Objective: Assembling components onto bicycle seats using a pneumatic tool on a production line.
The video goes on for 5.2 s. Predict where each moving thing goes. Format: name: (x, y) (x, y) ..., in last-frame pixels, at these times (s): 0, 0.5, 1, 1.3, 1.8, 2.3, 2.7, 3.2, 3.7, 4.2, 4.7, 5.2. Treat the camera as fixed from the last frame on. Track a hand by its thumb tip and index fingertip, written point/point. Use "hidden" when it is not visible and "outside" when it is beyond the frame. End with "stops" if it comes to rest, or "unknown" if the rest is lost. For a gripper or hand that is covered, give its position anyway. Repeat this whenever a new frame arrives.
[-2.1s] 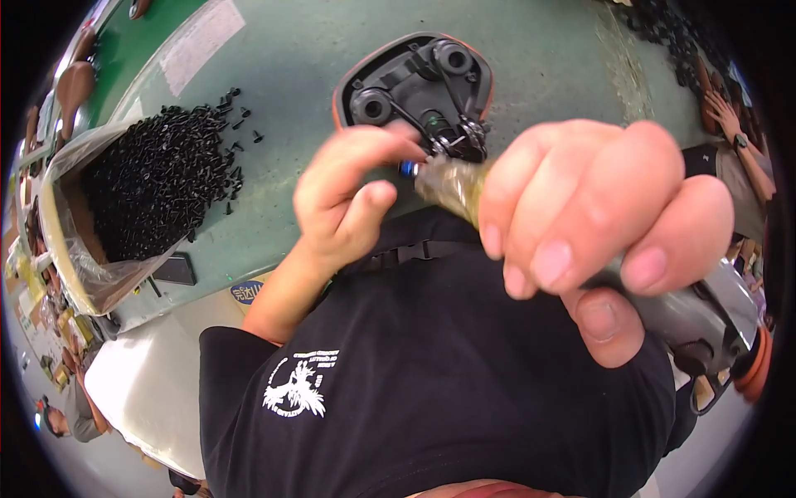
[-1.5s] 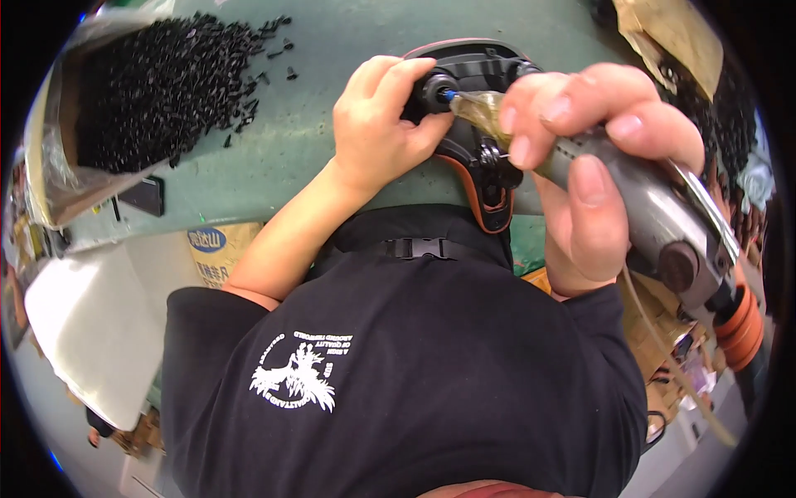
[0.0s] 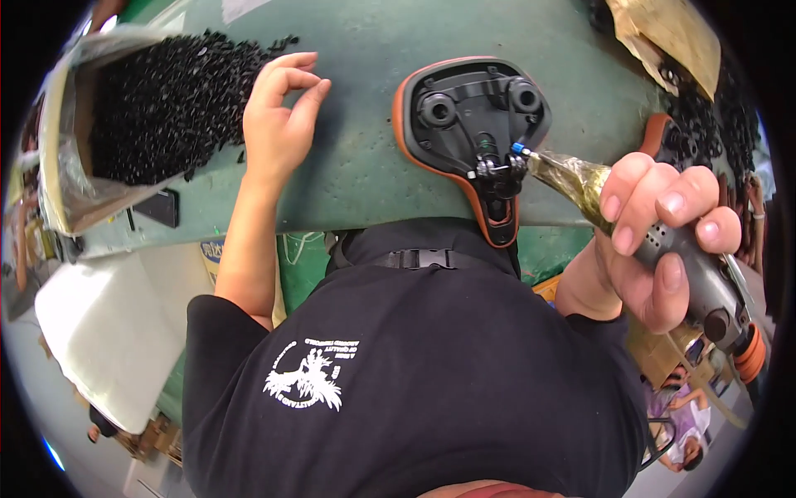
pneumatic screwdriver: (659, 249) (688, 287) (711, 279) (691, 248) (683, 247) (687, 311) (700, 289) (627, 200) (691, 234) (647, 193) (583, 193) (692, 302)
brown bicycle seat with black base: (475, 131) (475, 131) (486, 135) (477, 137) (506, 148) (544, 145) (510, 154) (484, 151) (526, 119) hidden hidden hidden
brown bicycle seat with black base: (665, 139) (665, 139) (665, 139) (665, 139) (665, 139) (665, 139) (665, 139) (665, 139) (665, 139) (642, 142) (524, 125) (551, 127)
left hand: (321, 80)/(315, 79) (503, 179)/(525, 171) (483, 102)/(525, 66) (491, 115)/(508, 87) (509, 144)/(549, 80) (525, 190)/(530, 193) (491, 122)/(522, 79) (495, 128)/(503, 99) (470, 93)/(494, 63) (287, 64)/(280, 50) (283, 91)/(285, 82) (483, 168)/(511, 158)
right hand: (664, 277)/(716, 235) (673, 336)/(722, 304) (687, 283)/(746, 266) (668, 226)/(711, 198) (703, 299)/(746, 267) (662, 388)/(716, 355) (666, 271)/(721, 260) (560, 149)/(591, 145) (669, 207)/(699, 175) (638, 172)/(642, 168) (559, 225)/(553, 195) (684, 356)/(743, 310)

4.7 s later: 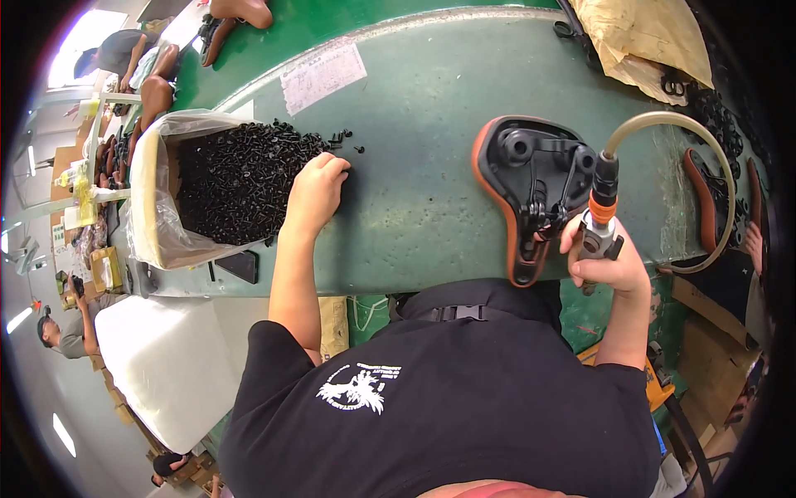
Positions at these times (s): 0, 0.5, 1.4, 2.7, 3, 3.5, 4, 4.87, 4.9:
pneumatic screwdriver: (597, 234) (660, 301) (672, 246) (536, 191) (544, 170) (620, 236) (654, 291) (687, 264) (682, 259)
brown bicycle seat with black base: (532, 184) (540, 183) (538, 183) (540, 184) (526, 196) (506, 192) (506, 192) (522, 210) (520, 210)
small black screw: hidden (505, 232) (591, 173) hidden hidden hidden hidden hidden hidden
small black screw: hidden hidden hidden hidden hidden hidden (517, 231) (622, 192) (614, 188)
left hand: (343, 174)/(343, 167) (488, 229)/(509, 217) (510, 176)/(509, 119) (516, 169)/(509, 138) (508, 171)/(499, 138) (362, 141)/(357, 137) (512, 233)/(526, 221) (511, 185)/(527, 137) (509, 187)/(526, 140)
right hand: (577, 269)/(571, 242) (668, 358)/(715, 289) (666, 279)/(694, 211) (526, 179)/(524, 146) (499, 156)/(497, 111) (635, 254)/(644, 192) (644, 363)/(685, 330) (676, 287)/(719, 241) (670, 271)/(711, 228)

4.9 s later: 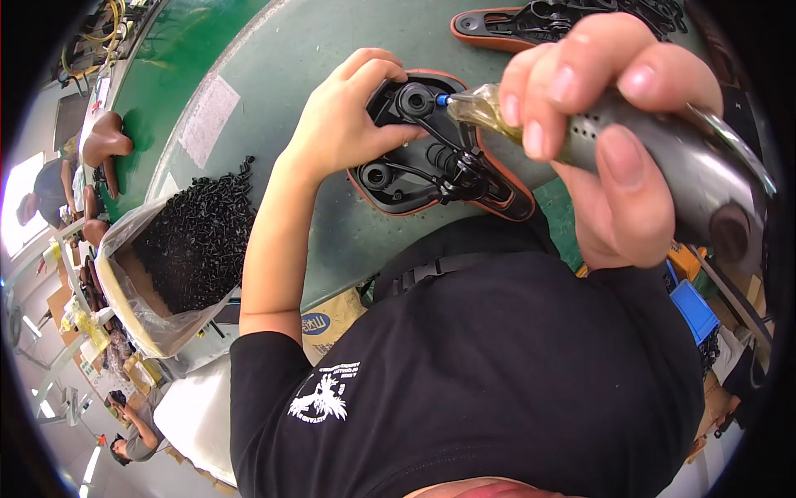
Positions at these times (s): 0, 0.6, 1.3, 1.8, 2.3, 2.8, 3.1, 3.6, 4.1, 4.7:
pneumatic screwdriver: (622, 149) (476, 92) (630, 93) (511, 49) (552, 116) (418, 268) (430, 270) (305, 201) (286, 208) (308, 262)
brown bicycle seat with black base: (429, 152) (394, 160) (291, 102) (103, 124) stops
brown bicycle seat with black base: (541, 25) (541, 25) (541, 25) (475, 24) (358, 150) (358, 150) (358, 150) (396, 146) (404, 144) (402, 146)
small black screw: hidden hidden hidden hidden (236, 190) (369, 216) (290, 230) hidden hidden hidden
left hand: (413, 132)/(403, 75) (424, 123)/(413, 96) (271, 84)/(250, 69) (257, 166)/(250, 163) (246, 165)/(240, 171) (362, 217)/(371, 194) (379, 210)/(341, 180) (365, 160)/(328, 146) (374, 151)/(326, 138) (347, 186)/(322, 175)
right hand: (614, 170)/(652, 70) (414, 95)/(408, 58) (584, 73)/(583, 40) (476, 66)/(474, 51) (523, 157)/(510, 120) (466, 347)/(413, 292) (487, 355)/(424, 320) (321, 182)/(229, 168) (269, 200)/(251, 174) (355, 281)/(245, 260)

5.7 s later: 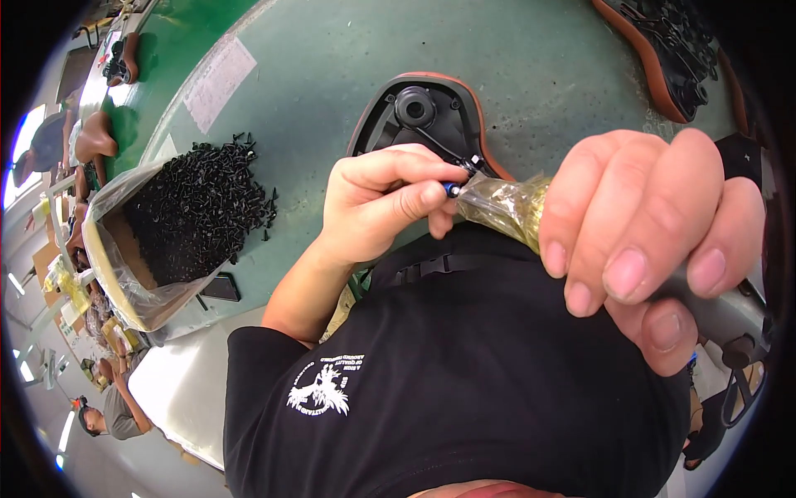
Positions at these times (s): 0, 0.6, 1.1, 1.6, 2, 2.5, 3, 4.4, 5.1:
pneumatic screwdriver: (628, 249) (584, 208) (465, 190) (454, 159) (454, 96) (687, 112) (643, 59) (467, 330) (326, 229)
brown bicycle seat with black base: (423, 127) (428, 159) (422, 177) (426, 178) (426, 178) (382, 106) (126, 51) stops
brown bicycle seat with black base: (659, 60) (659, 60) (659, 60) (659, 60) (659, 60) (659, 60) (652, 46) (372, 156) (408, 151)
small black screw: (440, 188) (393, 136) hidden hidden hidden hidden hidden hidden hidden
left hand: (435, 197)/(450, 171) (421, 133)/(425, 95) (440, 133)/(422, 104) (448, 132)/(429, 103) (447, 130)/(428, 101) (341, 89)/(338, 59) (261, 170)/(247, 162) (380, 243)/(406, 224) (384, 155)/(348, 133)
right hand: (646, 344)/(707, 284) (557, 204)/(588, 86) (417, 180)/(417, 145) (422, 154)/(398, 101) (400, 105)/(378, 73) (654, 83)/(658, 65) (629, 36)/(629, 32) (491, 382)/(489, 361) (329, 218)/(281, 193)

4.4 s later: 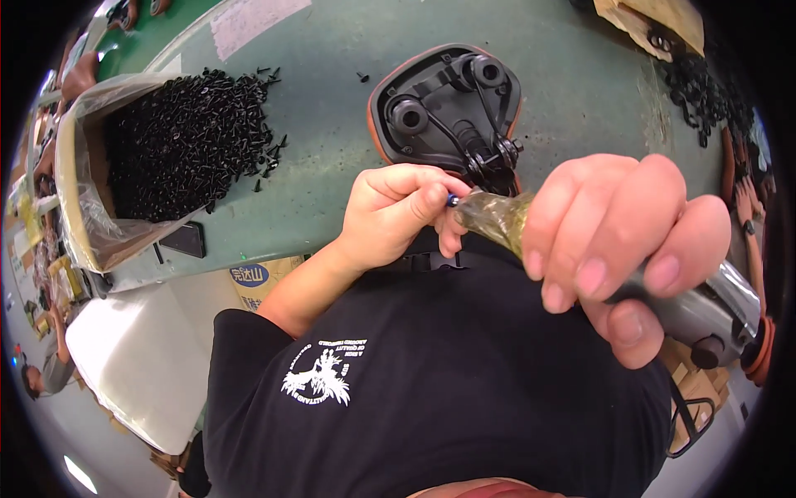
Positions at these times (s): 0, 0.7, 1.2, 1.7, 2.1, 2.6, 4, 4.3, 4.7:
pneumatic screwdriver: (622, 268) (455, 157) (405, 131) (635, 186) (690, 219) (694, 237) (643, 138) (592, 103) (592, 85)
brown bicycle seat with black base: (448, 118) (453, 132) (451, 138) (452, 117) (452, 117) (452, 117) (454, 121) (442, 126) (442, 129)
small black screw: (363, 77) (363, 77) (363, 77) (353, 59) (394, 84) (495, 165) (490, 60) hidden hidden
left hand: (432, 207)/(460, 195) (424, 129)/(400, 96) (425, 128)/(397, 95) (358, 67)/(346, 55) (363, 61)/(358, 49) (494, 171)/(521, 149) (466, 102)/(473, 75) (473, 103)/(470, 78) (474, 103)/(473, 74)
right hand: (618, 324)/(670, 274) (434, 153)/(415, 100) (382, 125)/(338, 87) (645, 203)/(673, 126) (689, 254)/(736, 213) (708, 322)/(755, 266) (583, 115)/(616, 78) (513, 77)/(528, 52) (519, 70)/(521, 7)

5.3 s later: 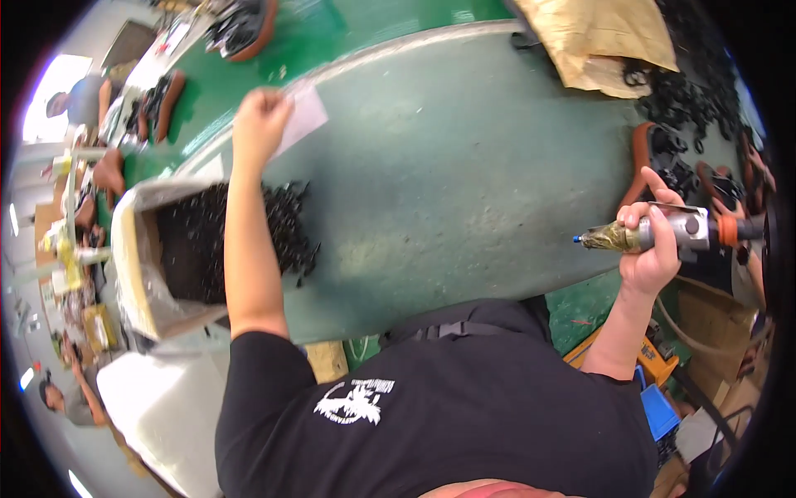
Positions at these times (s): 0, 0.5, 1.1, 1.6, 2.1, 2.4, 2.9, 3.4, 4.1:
pneumatic screwdriver: (657, 230) (648, 228) (544, 240) (622, 317) (573, 336) (561, 304) (467, 267) (447, 273) (442, 231)
brown bicycle seat with black base: (653, 162) (653, 162) (491, 195) (474, 226) (474, 226) (478, 220) (472, 226) (477, 227) (476, 235)
small black screw: hidden hidden hidden (463, 270) (466, 283) (451, 253) hidden hidden hidden
left hand: (287, 105)/(278, 101) (298, 190)/(292, 189) (336, 192)/(342, 184) (446, 273)/(457, 262) (459, 283)/(475, 280) (443, 226)/(428, 180) (453, 214)/(429, 190) (455, 217)/(435, 197) (455, 216)/(433, 195)
right hand: (655, 214)/(658, 189) (636, 210)/(640, 205) (524, 255)/(522, 235) (635, 338)/(652, 286) (583, 383)/(600, 343) (587, 325)/(607, 263) (465, 264)/(454, 225) (456, 278)/(438, 248) (426, 222)/(404, 187)

